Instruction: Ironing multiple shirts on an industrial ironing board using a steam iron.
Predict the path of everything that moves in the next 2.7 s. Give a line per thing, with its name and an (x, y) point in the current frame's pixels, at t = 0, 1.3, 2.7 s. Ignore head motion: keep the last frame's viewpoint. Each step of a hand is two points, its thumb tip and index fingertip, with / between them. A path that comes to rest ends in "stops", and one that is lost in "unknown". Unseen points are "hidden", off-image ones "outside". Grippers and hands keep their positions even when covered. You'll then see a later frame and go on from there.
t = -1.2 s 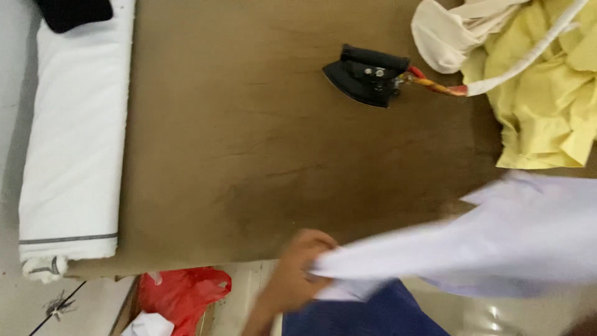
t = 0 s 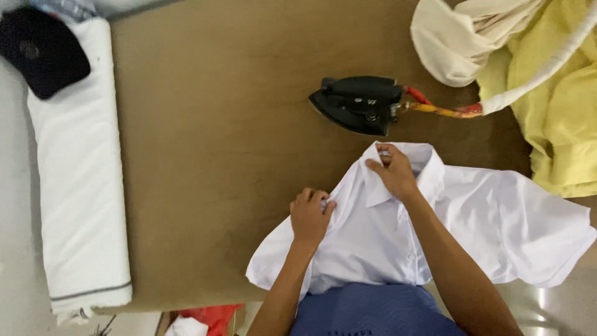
white short-sleeved shirt: (415, 229) (396, 248) (383, 248)
black steam iron: (359, 105) (346, 195) (306, 114)
left hand: (333, 205)/(326, 202) (311, 174)/(302, 180) (258, 273)/(246, 254)
right hand: (368, 163)/(374, 150) (320, 172)/(351, 171) (324, 199)/(325, 168)

